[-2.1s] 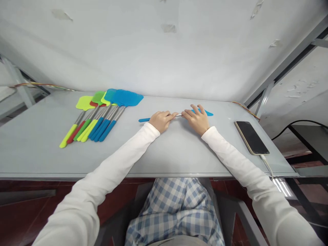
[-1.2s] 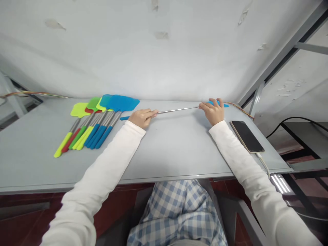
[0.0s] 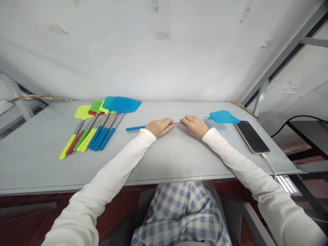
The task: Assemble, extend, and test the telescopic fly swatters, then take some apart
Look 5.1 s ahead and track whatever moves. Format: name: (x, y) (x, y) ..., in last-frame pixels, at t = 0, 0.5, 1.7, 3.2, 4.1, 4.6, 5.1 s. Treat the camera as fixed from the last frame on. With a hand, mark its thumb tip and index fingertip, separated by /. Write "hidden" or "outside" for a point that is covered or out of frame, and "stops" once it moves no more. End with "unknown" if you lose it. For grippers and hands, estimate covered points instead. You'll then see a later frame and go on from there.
blue telescopic fly swatter: (183, 122) (187, 118) (181, 117) (176, 110) (182, 115) (180, 118) (179, 122)
left hand: (174, 125)/(171, 124) (175, 123)/(171, 122) (166, 120)/(162, 119) (137, 113)/(133, 113) (161, 121)/(161, 119) (168, 120)/(165, 121) (179, 125)/(177, 120)
right hand: (181, 124)/(181, 124) (188, 118)/(186, 119) (194, 114)/(197, 117) (214, 108)/(213, 109) (202, 111)/(199, 116) (194, 116)/(190, 119) (184, 122)/(184, 122)

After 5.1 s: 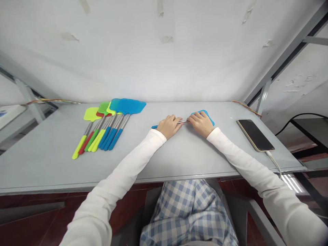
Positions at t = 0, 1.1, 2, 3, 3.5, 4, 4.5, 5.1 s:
blue telescopic fly swatter: (183, 122) (185, 119) (197, 124) (192, 113) (189, 111) (191, 112) (192, 111) (188, 112)
left hand: (183, 124)/(182, 120) (181, 122)/(181, 121) (184, 125)/(181, 125) (156, 110)/(151, 118) (146, 109)/(141, 117) (147, 110)/(144, 117) (150, 109)/(148, 114) (144, 109)/(142, 115)
right hand: (188, 121)/(188, 122) (192, 118)/(189, 117) (189, 127)/(188, 126) (204, 108)/(207, 115) (210, 107)/(213, 114) (209, 108)/(213, 115) (210, 107)/(211, 113) (218, 105)/(219, 111)

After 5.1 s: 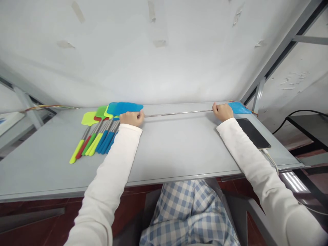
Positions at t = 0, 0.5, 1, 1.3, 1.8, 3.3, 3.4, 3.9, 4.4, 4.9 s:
blue telescopic fly swatter: (184, 113) (186, 114) (189, 116) (185, 121) (182, 120) (179, 125) (179, 125) (178, 124) (180, 122) (196, 115)
left hand: (141, 112)/(139, 117) (138, 112)/(137, 120) (156, 114)/(153, 120) (166, 117)/(163, 123) (166, 115)/(163, 122) (173, 120)/(170, 128) (172, 121)/(168, 128) (171, 119)/(166, 126) (176, 123)/(174, 124) (171, 123)/(172, 123)
right hand: (214, 105)/(215, 111) (215, 105)/(217, 111) (201, 108)/(205, 114) (189, 116)/(193, 120) (188, 112)/(192, 116) (201, 106)/(199, 112) (200, 107)/(198, 112) (194, 111)/(193, 107) (184, 121)/(183, 120) (201, 113)/(197, 114)

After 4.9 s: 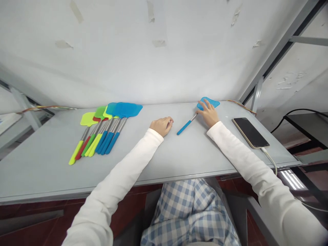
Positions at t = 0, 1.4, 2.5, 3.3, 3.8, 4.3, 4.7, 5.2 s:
blue telescopic fly swatter: (196, 115) (214, 118) stops
blue telescopic fly swatter: (121, 126) (146, 116) (175, 122) (177, 117) (188, 116) (187, 118) (186, 111) (184, 112)
left hand: (171, 123)/(172, 123) (152, 114)/(153, 110) (177, 123)/(173, 122) (170, 120)/(166, 120) (176, 122)/(175, 119) (177, 122)/(171, 123) (163, 117)/(157, 120) (158, 120)/(153, 120)
right hand: (200, 113)/(196, 113) (212, 117)/(211, 115) (183, 121)/(178, 119) (189, 116)/(186, 115) (181, 120)/(182, 118) (183, 119)/(184, 120) (197, 108)/(196, 111) (198, 109)/(199, 109)

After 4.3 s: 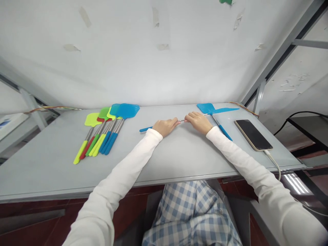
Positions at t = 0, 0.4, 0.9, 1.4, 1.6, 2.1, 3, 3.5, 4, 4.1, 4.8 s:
blue telescopic fly swatter: (190, 120) (188, 113) (186, 114) (181, 112) (181, 113) (185, 114) (206, 118) (174, 116) (176, 118) (176, 118) (174, 125)
left hand: (179, 124)/(173, 124) (165, 119)/(159, 122) (161, 121)/(156, 121) (154, 118)/(148, 120) (155, 118)/(149, 120) (151, 121)/(149, 122) (180, 125)/(177, 125) (156, 119)/(154, 119) (161, 122)/(158, 121) (163, 123)/(161, 122) (174, 125)/(171, 125)
right hand: (185, 120)/(186, 121) (199, 110)/(198, 113) (200, 111)/(201, 111) (213, 108)/(212, 108) (213, 109)/(213, 110) (217, 108)/(215, 111) (187, 121)/(186, 124) (198, 113)/(194, 113) (202, 113)/(199, 116) (199, 116)/(196, 118) (179, 124)/(179, 124)

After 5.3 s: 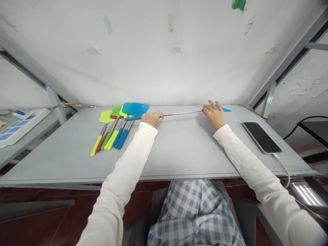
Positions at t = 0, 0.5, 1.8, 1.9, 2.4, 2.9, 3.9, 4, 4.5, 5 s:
blue telescopic fly swatter: (179, 113) (192, 114) (178, 114) (179, 118) (180, 121) (166, 96) (209, 120) (210, 119) (215, 121) (219, 125)
blue telescopic fly swatter: (129, 125) (129, 125) (129, 125) (129, 125) (129, 125) (129, 125) (129, 125) (129, 125) (138, 125) (150, 121)
left hand: (163, 117)/(160, 117) (168, 118)/(166, 118) (159, 118)/(157, 118) (167, 120)/(165, 120) (179, 122)/(176, 123) (172, 98)/(170, 111) (139, 119)/(136, 114) (138, 119)/(135, 114) (140, 118)/(138, 117) (154, 117)/(153, 111)
right hand: (201, 112)/(200, 112) (197, 114)/(197, 115) (209, 114)/(206, 114) (202, 117)/(200, 118) (190, 120)/(187, 121) (189, 120)/(187, 118) (213, 126)/(217, 127) (215, 126)/(219, 124) (220, 127)/(224, 125) (221, 130)/(224, 129)

